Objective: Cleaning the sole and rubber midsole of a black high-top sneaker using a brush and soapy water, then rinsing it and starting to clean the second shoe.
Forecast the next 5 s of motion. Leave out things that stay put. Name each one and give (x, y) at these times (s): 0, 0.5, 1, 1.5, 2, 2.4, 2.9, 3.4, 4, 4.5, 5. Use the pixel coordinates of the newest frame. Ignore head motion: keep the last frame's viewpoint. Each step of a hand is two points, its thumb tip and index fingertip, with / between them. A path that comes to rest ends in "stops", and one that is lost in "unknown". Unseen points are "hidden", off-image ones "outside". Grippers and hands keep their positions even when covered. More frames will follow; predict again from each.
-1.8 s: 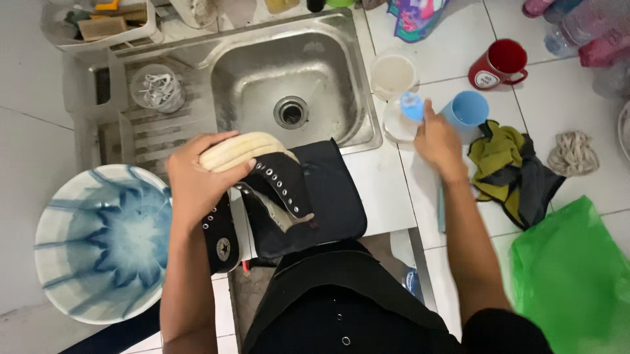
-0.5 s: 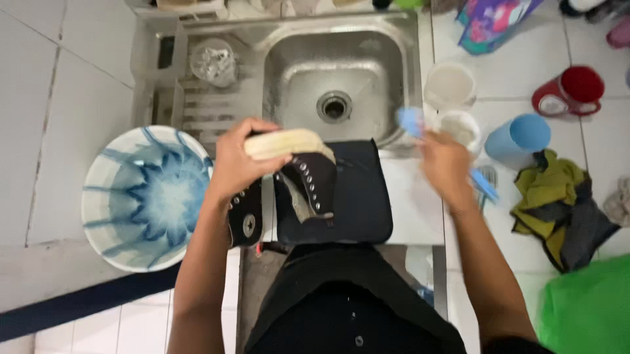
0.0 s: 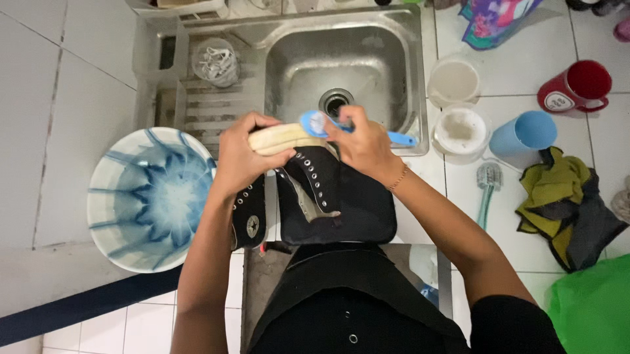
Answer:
black high-top sneaker: (303, 172) (295, 175) (291, 181) (287, 181) (302, 186) (314, 179) (311, 159) (323, 137) (322, 150) (337, 142) (323, 151)
blue long-handled scrub brush: (354, 131) (340, 153) (364, 180) (356, 183) (322, 145) (345, 134) (383, 146) (415, 73) (384, 54) (386, 51) (404, 65)
left hand: (297, 159)/(279, 127) (275, 179)/(254, 155) (262, 195)/(239, 175) (262, 190)/(238, 169) (286, 174)/(267, 148) (305, 162)/(292, 130) (312, 157)/(310, 120) (340, 144)/(307, 97) (347, 167)/(332, 120) (355, 159)/(349, 124) (339, 174)/(340, 135)
right hand: (328, 135)/(316, 125) (320, 162)/(318, 162) (338, 178)/(334, 174) (333, 177)/(330, 170) (304, 162)/(290, 150) (315, 147)/(299, 133) (360, 152)/(352, 147) (401, 47)/(407, 96) (327, 83)/(364, 97) (331, 87)/(364, 96) (343, 106)/(375, 110)

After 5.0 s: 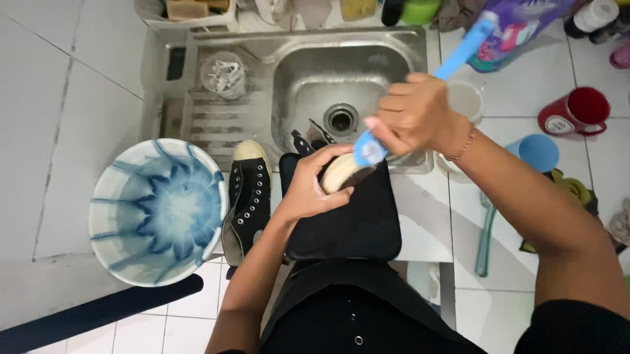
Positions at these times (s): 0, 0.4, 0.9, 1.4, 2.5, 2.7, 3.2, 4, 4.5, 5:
black high-top sneaker: (338, 169) (325, 165) (310, 142) (312, 149) (308, 166) (305, 176) (307, 170) (310, 169) (297, 185) (294, 183)
blue long-handled scrub brush: (423, 90) (402, 119) (379, 112) (357, 164) (346, 182) (363, 184) (341, 184) (337, 182) (381, 179) (367, 193)
left hand: (353, 192)/(355, 154) (339, 188)/(340, 156) (333, 192)/(333, 160) (326, 209)/(315, 178) (306, 214)/(293, 189) (302, 215)/(287, 193) (305, 221)/(291, 198) (306, 222)/(291, 201) (279, 223)/(263, 205) (280, 218)/(263, 198)
right hand: (362, 127)/(392, 132) (357, 136)/(379, 146) (317, 143)/(344, 153) (309, 179)/(326, 183) (309, 183)/(318, 196) (333, 180)/(342, 195) (307, 187)/(316, 199) (293, 198)/(306, 201) (351, 166)/(359, 185) (339, 179)/(343, 198)

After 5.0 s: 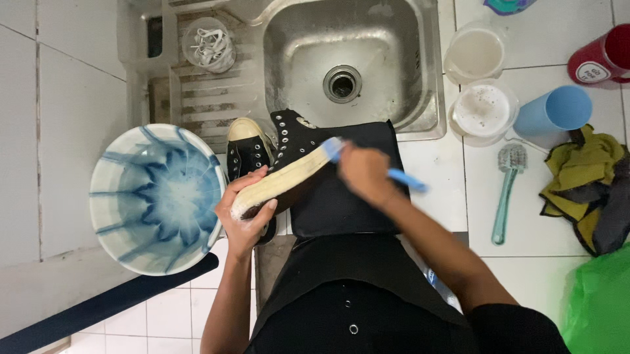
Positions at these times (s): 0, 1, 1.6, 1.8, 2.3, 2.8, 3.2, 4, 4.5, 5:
blue long-handled scrub brush: (374, 167) (370, 182) (373, 179) (361, 186) (394, 158) (372, 169) (350, 185) (360, 176) (364, 180) (381, 159)
left hand: (280, 205)/(260, 184) (280, 209)/(260, 190) (282, 211)/(262, 191) (281, 211)/(261, 191) (274, 215)/(256, 196) (278, 214)/(258, 196) (279, 214)/(259, 197) (293, 222)/(273, 202) (281, 221)/(262, 203) (284, 224)/(264, 204)
right hand: (342, 154)/(348, 174) (338, 169)/(347, 191) (338, 174)/(346, 194) (333, 174)/(344, 195) (362, 140)/(369, 156) (341, 151)/(348, 166) (316, 175)/(326, 186) (313, 179)/(329, 190) (331, 176)/(339, 181) (345, 150)/(354, 169)

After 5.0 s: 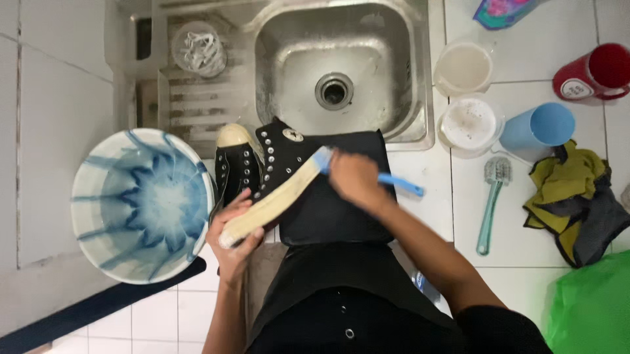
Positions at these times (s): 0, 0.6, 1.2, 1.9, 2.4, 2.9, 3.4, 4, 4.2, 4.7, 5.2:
black high-top sneaker: (281, 177) (280, 178) (277, 182) (277, 186) (289, 181) (293, 176) (296, 171) (289, 171) (302, 144) (290, 135) (303, 172)
blue long-handled scrub brush: (369, 174) (352, 191) (352, 198) (354, 196) (351, 207) (362, 177) (339, 180) (346, 203) (346, 173) (347, 139) (341, 141)
left hand: (268, 239)/(249, 218) (267, 235)/(247, 217) (260, 235)/(239, 218) (265, 231)/(244, 214) (291, 229)/(271, 210) (294, 233)/(278, 211) (293, 227)/(277, 206) (277, 219)/(254, 202) (316, 241)/(288, 225) (212, 85)/(244, 74) (311, 162)/(298, 97)
right hand: (333, 164)/(343, 182) (327, 171)/(333, 190) (321, 184)/(330, 201) (322, 180)/(332, 199) (313, 199)/(331, 218) (325, 180)/(340, 201) (301, 193)/(315, 201) (327, 176)/(318, 186) (334, 130)/(326, 153) (310, 107)/(308, 114) (300, 142)/(290, 112)

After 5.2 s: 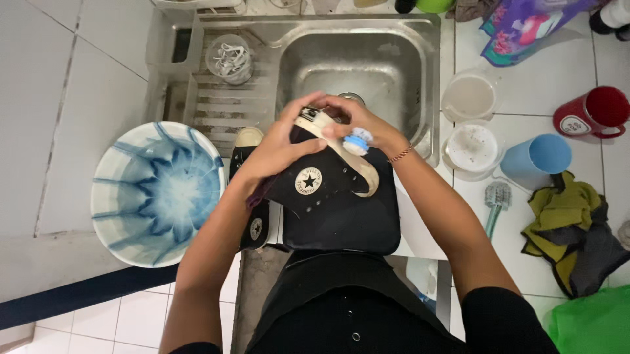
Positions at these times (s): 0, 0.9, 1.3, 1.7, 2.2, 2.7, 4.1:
blue long-handled scrub brush: (356, 144) (365, 131) (366, 137) (367, 130) (374, 153) (370, 144) (379, 153)
left hand: (329, 158)/(323, 99) (326, 170)/(314, 115) (323, 175)/(309, 118) (319, 175)/(306, 122) (310, 177)/(296, 125) (315, 176)/(303, 125) (313, 181)/(304, 130)
right hand: (320, 140)/(313, 113) (343, 98)/(349, 141) (346, 105)/(351, 145) (340, 96)/(348, 136) (347, 131)/(351, 153) (352, 123)/(349, 157) (351, 130)/(359, 157)

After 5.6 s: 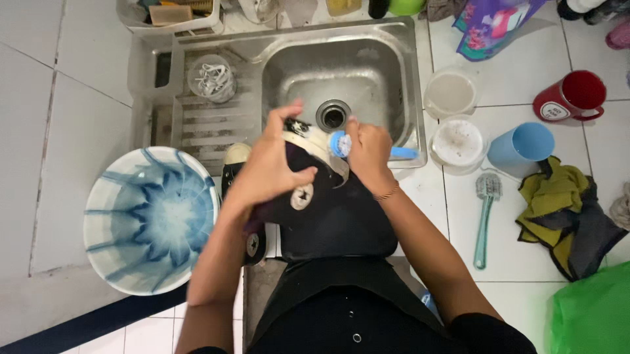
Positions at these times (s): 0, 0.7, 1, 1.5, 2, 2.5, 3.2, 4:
black high-top sneaker: (305, 169) (309, 145) (309, 136) (329, 139) (318, 131) (308, 158) (293, 167) (280, 177)
blue long-handled scrub brush: (372, 149) (393, 98) (397, 85) (423, 66) (402, 99) (382, 147) (362, 172) (350, 175)
left hand: (317, 181)/(304, 119) (342, 178)/(301, 111) (360, 168)/(278, 121) (372, 170)/(266, 133) (371, 179)/(269, 118) (336, 198)/(236, 137) (315, 207)/(220, 157) (301, 207)/(213, 163)
right hand: (354, 121)/(357, 156) (346, 92)/(371, 121) (336, 105)/(365, 134) (350, 99)/(383, 121) (337, 127)/(363, 147) (350, 132)/(363, 161) (325, 158)/(340, 184) (315, 167)/(326, 191)

